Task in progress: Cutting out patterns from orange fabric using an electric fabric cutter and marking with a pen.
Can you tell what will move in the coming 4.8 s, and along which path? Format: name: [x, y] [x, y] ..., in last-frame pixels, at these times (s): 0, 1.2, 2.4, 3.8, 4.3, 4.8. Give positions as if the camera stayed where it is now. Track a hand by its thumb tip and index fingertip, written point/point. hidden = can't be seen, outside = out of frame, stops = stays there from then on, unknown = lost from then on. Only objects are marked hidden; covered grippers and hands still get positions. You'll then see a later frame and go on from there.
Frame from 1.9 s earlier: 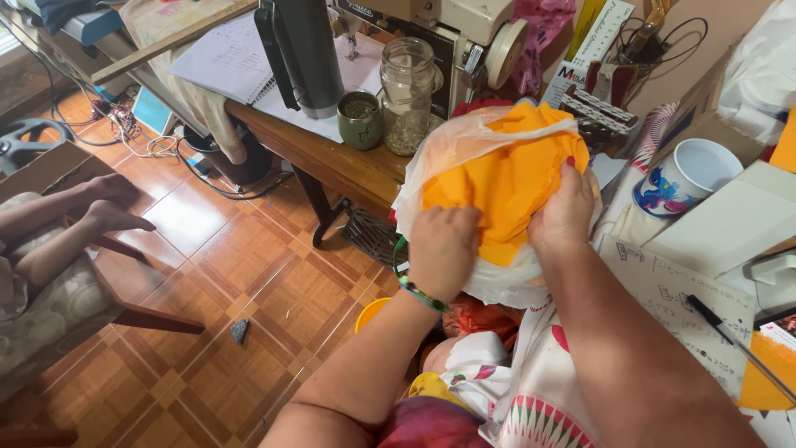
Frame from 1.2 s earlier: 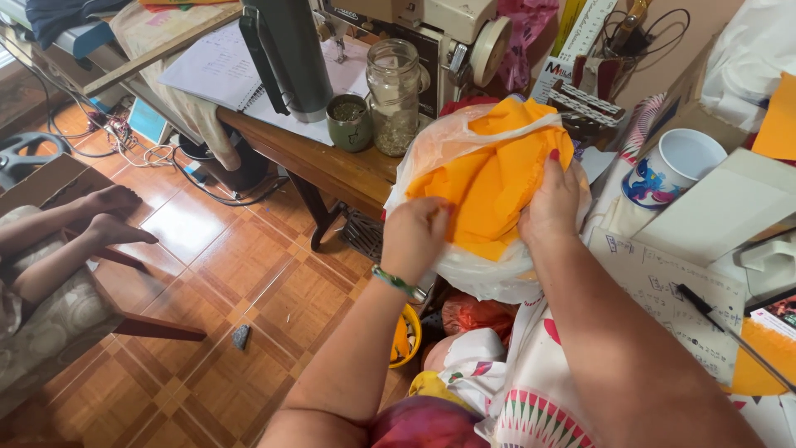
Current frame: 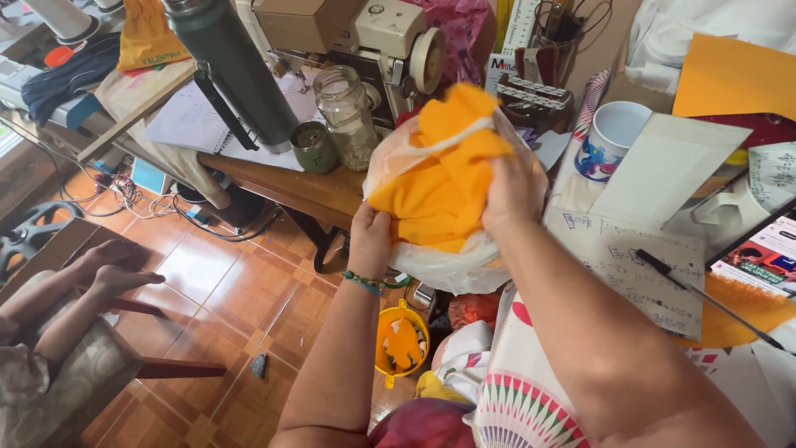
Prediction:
white plastic bag of orange fabric scraps: [454, 199] [450, 205] [449, 202] [463, 235] stops
angular orange fabric piece: hidden hidden [452, 183] [438, 190] [615, 439] outside
left hand: [385, 221]/[393, 200] [405, 215]/[386, 208] [386, 206]/[385, 208] [427, 274]/[423, 244] [494, 358]/[504, 319] [580, 404]/[574, 369]
right hand: [484, 160]/[481, 158] [486, 156]/[480, 157] [459, 177]/[465, 166] [454, 180]/[464, 134] [621, 403]/[599, 369] [647, 385]/[667, 419]

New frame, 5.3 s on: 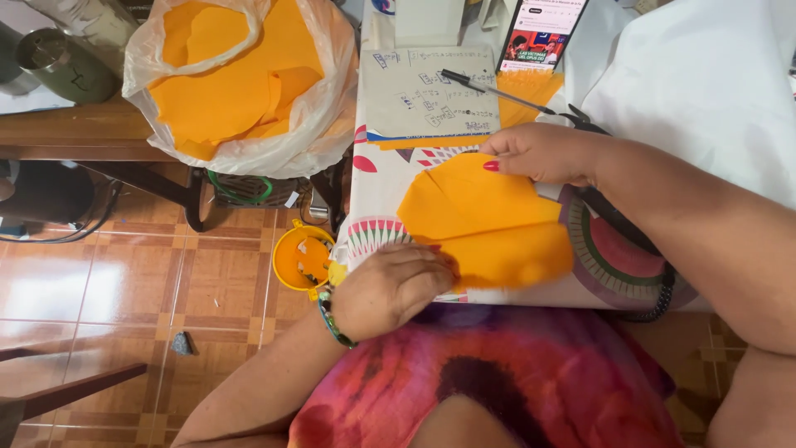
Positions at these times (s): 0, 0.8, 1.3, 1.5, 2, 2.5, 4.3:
curved orange fabric piece with frayed edge: [507, 255] [491, 292] [492, 292] [495, 292] [486, 286] [481, 287] [493, 289]
paper pad with handwritten notes: [432, 93] [432, 93] [432, 93] [432, 93] [406, 91] [393, 95] outside
left hand: [444, 286]/[455, 280] [439, 295]/[462, 291] [452, 327]/[465, 306] [449, 324]/[458, 306] [447, 320]/[457, 304] [443, 316]/[454, 303] [453, 313]/[462, 303]
right hand: [495, 164]/[481, 170] [500, 143]/[488, 140] [508, 111]/[498, 101] [471, 136]/[460, 86] [413, 144]/[398, 81] [397, 144]/[379, 72] outside

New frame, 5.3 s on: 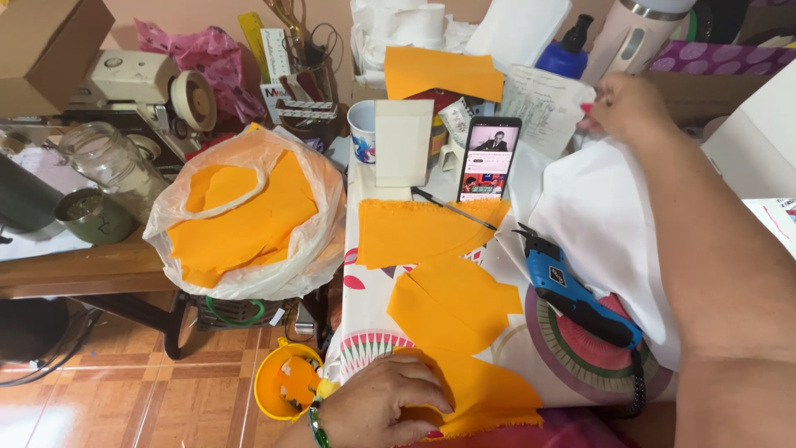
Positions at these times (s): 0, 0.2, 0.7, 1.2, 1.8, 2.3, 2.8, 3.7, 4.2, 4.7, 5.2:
white plastic bag of orange fabric scraps: [245, 214] [245, 214] [245, 214] [245, 214] [245, 214] [245, 214] [245, 214] [246, 210] [237, 209] [232, 201] [231, 191]
curved orange fabric piece with frayed edge: [479, 396] [474, 392] [469, 396] [469, 397] [465, 390] [422, 254] [421, 230] stops
orange fabric piece with pointed tips: hidden hidden hidden hidden hidden hidden hidden hidden [248, 198] [231, 202] [229, 205]
paper pad with handwritten notes: [545, 109] [540, 113] [497, 158] stops
black-capped ballpoint pen: [456, 210] [456, 210] [456, 210] [444, 205] [447, 276] stops
left hand: [444, 424]/[450, 414] [439, 424]/[448, 415] [406, 422]/[438, 416] [413, 419]/[440, 407] [413, 388]/[432, 373] [417, 234]/[411, 232] [380, 213]/[371, 206] [206, 219]/[213, 208] [213, 220]/[195, 199] [197, 188]/[186, 188] [202, 168]/[196, 167]
right hand: [590, 113]/[588, 107] [609, 107]/[609, 93] [499, 275]/[492, 275] [473, 214]/[488, 223] [495, 333]/[455, 316] [440, 285]/[438, 228] [463, 217]/[456, 203] [282, 270]/[270, 258] [288, 299]/[291, 305] [319, 411]/[290, 415] [304, 418]/[304, 408]

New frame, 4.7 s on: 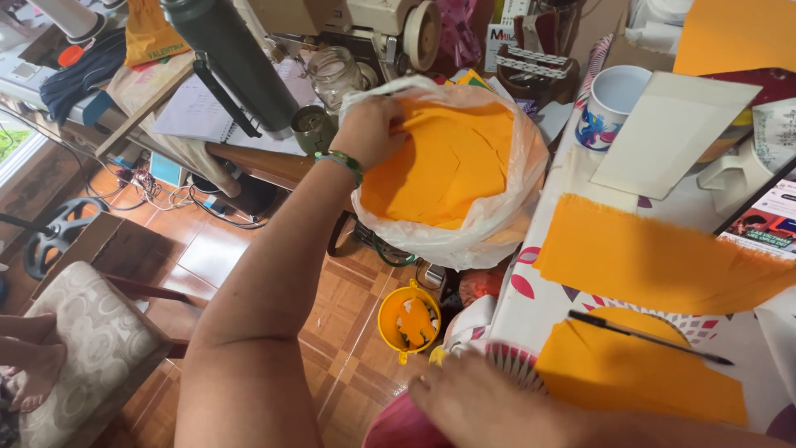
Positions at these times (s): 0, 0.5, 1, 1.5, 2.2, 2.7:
white plastic bag of orange fabric scraps: [445, 172] [454, 167] [486, 311] stops
orange fabric piece with pointed tips: [429, 156] [426, 158] [428, 129] [571, 248] outside outside
black-capped ballpoint pen: [649, 337] [649, 337] [649, 337] [649, 337] [649, 340] [702, 335]
left hand: [404, 133]/[394, 130] [415, 113]/[409, 110] [404, 45]/[409, 48] [566, 267]/[620, 210] outside outside
right hand: [447, 401]/[419, 387] [432, 399]/[434, 388] [448, 299]/[449, 294] [546, 272]/[617, 105] [666, 359]/[669, 340] [683, 376]/[715, 338]

